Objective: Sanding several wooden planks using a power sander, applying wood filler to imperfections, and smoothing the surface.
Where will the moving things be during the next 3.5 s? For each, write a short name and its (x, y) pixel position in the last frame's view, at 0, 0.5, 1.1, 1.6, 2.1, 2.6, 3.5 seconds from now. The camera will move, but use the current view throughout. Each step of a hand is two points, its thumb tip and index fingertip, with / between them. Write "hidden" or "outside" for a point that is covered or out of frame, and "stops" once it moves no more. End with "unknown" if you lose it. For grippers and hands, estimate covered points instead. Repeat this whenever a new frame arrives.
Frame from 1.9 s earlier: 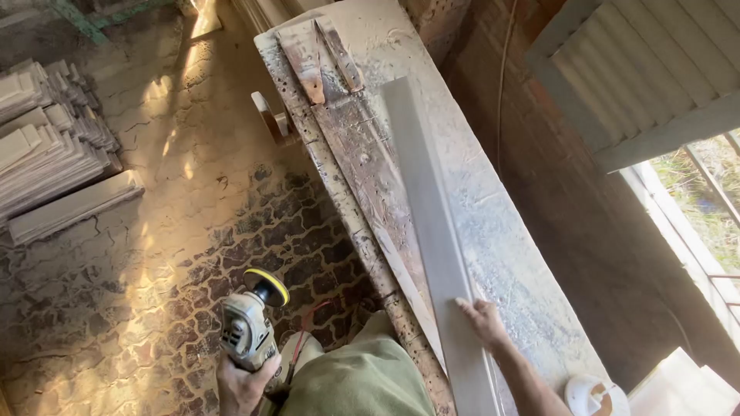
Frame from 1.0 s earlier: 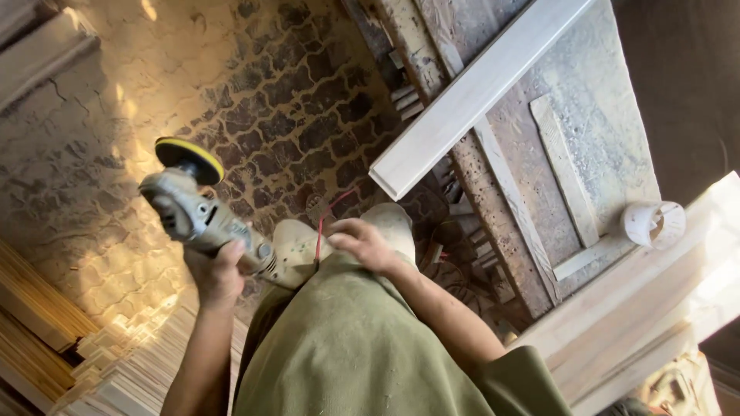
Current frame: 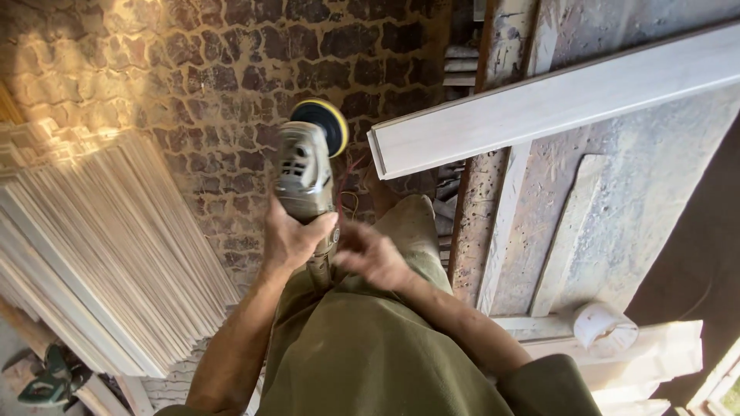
power sander with yellow disc: (308, 187) (341, 154) (353, 136) (355, 137) (361, 134) (367, 151) (382, 204)
pale wooden plank: (555, 99) (546, 86) (548, 63) (543, 53) (556, 55) (583, 49) outside
left hand: (345, 211)/(312, 176) (370, 188)/(335, 160) (384, 166)/(352, 147) (383, 166)/(352, 147) (391, 163)/(359, 144) (394, 182)/(368, 155) (423, 263)/(445, 196)
right hand: (330, 258)/(334, 230) (461, 125)/(453, 128) (461, 114)/(456, 119) (464, 110)/(458, 115) (471, 113)/(464, 117) (482, 105)/(474, 115) (413, 315)/(393, 285)

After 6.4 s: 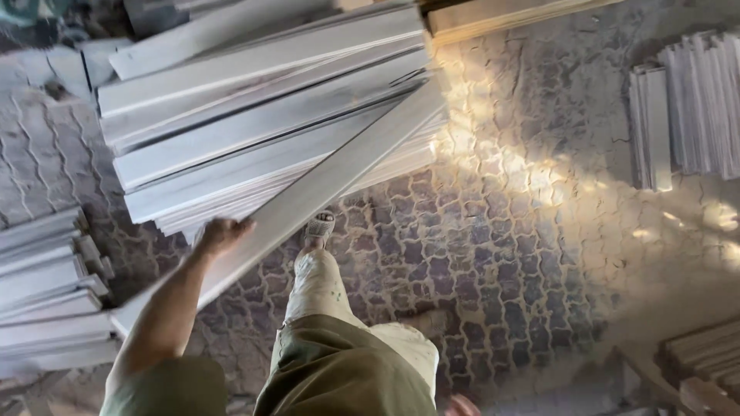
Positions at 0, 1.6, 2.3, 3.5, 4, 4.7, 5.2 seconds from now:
left hand: (252, 222)/(234, 240) (552, 128)/(542, 121) outside outside outside outside outside
right hand: (442, 408)/(451, 392) outside outside unknown

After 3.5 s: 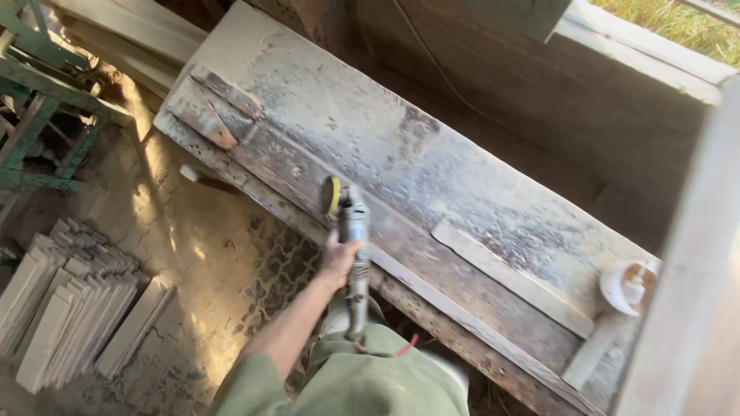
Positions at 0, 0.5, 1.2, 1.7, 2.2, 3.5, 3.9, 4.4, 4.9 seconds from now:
power sander with yellow disc: (354, 240) (231, 111) (218, 152) stops
pinkish wooden plank with a knot: hidden hidden (380, 225) (396, 238) (379, 237) (388, 221) stops
white tub of wood filler: (629, 287) (629, 287) (629, 287) (629, 287) (629, 287) (530, 241) (550, 246) stops
small white glue bottle: (634, 288) (634, 288) (634, 288) (634, 288) (634, 288) (525, 232) (444, 258) (360, 245) (356, 237)
left hand: (370, 247)/(361, 233) (246, 130)/(234, 117) (283, 185)/(294, 174) (302, 176)/(320, 165) (330, 214)/(340, 190) (384, 328)/(378, 313) (403, 280)/(397, 270) (373, 261)/(363, 258) (367, 252)/(360, 252)

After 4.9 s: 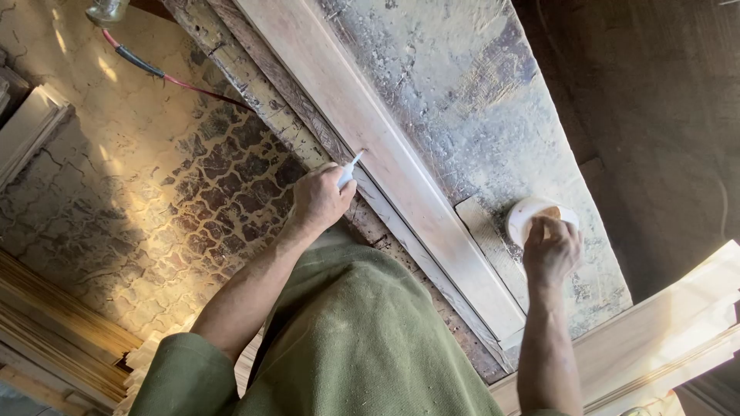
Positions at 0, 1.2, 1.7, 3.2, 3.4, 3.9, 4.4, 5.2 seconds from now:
small white glue bottle: (346, 174) (309, 144) (311, 137) (310, 130) (312, 129) (328, 128) (348, 147) (353, 144)
left hand: (350, 183)/(342, 179) (331, 161)/(319, 159) (335, 160)/(322, 160) (333, 157)/(319, 157) (329, 154)/(319, 154) (339, 152)/(327, 152) (349, 163)/(339, 164) (349, 161)/(339, 163)
right hand: (539, 221)/(536, 221) (349, 185)/(379, 144) (348, 178)/(367, 131) (348, 176)/(367, 127) (332, 166)/(356, 116) (333, 184)/(360, 144) (390, 231)/(423, 195) (396, 235)/(426, 202)

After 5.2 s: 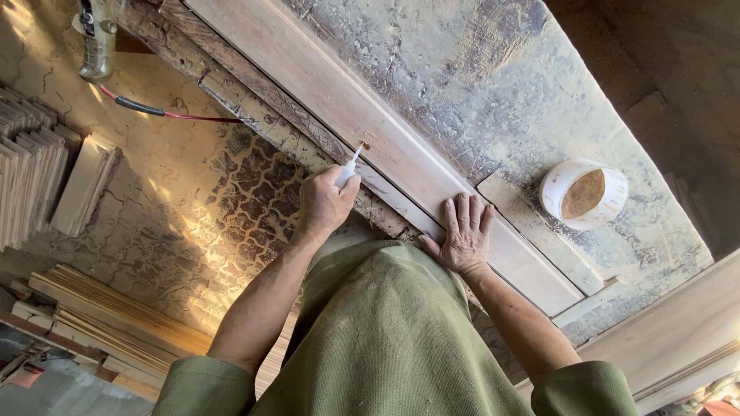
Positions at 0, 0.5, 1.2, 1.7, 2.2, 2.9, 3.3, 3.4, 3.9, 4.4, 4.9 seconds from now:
power sander with yellow disc: (97, 35) (97, 35) (97, 35) (97, 35) (97, 35) (97, 35) (97, 35) (97, 35) outside (376, 252) (481, 307)
white tub of wood filler: (584, 194) (584, 194) (584, 194) (584, 194) (584, 194) (642, 232) (669, 259) stops
small white glue bottle: (346, 172) (343, 173) (312, 146) (289, 46) (519, 230) (641, 244) (668, 261) stops
left hand: (354, 178)/(346, 180) (350, 175)/(343, 176) (319, 154)/(313, 146) (295, 61)/(274, 63) (482, 232)/(484, 211) (520, 237)/(509, 225) (299, 161)/(265, 131) (234, 106)/(172, 68) (169, 68)/(148, 38) (298, 328)/(295, 304) (417, 346)/(394, 306)
right hand: (422, 237)/(447, 199) (422, 237)/(446, 200) (390, 187)/(412, 157) (273, 179)/(272, 164) (504, 217)/(533, 216) (633, 237)/(643, 239) (644, 264)/(660, 271) (612, 298)/(621, 305) (387, 250)/(396, 236) (376, 273)/(355, 229) (454, 323)/(460, 306)

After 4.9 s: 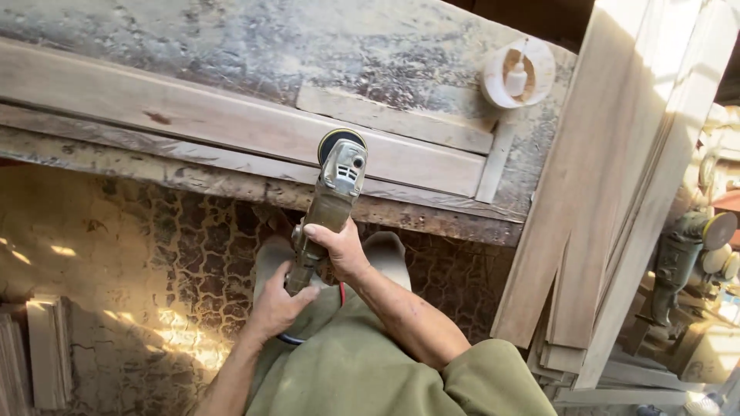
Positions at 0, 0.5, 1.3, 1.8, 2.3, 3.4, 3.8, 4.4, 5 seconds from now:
power sander with yellow disc: (331, 202) (369, 208) (336, 197) (451, 213) (347, 215) (427, 221) (386, 211) (329, 203) (188, 172)
left hand: (319, 285)/(297, 264) (359, 273)/(339, 269) (335, 259)/(337, 272) (421, 265)/(402, 269) (343, 280)/(344, 295) (399, 276)/(386, 281) (357, 271)/(341, 273) (292, 265)/(282, 267) (155, 247)/(174, 260)
right hand: (302, 229)/(313, 214) (346, 227)/(355, 212) (323, 222)/(334, 201) (430, 223)/(430, 217) (336, 245)/(348, 225) (398, 237)/(407, 229) (356, 230)/(364, 220) (302, 223)/(312, 214) (163, 195)/(181, 180)

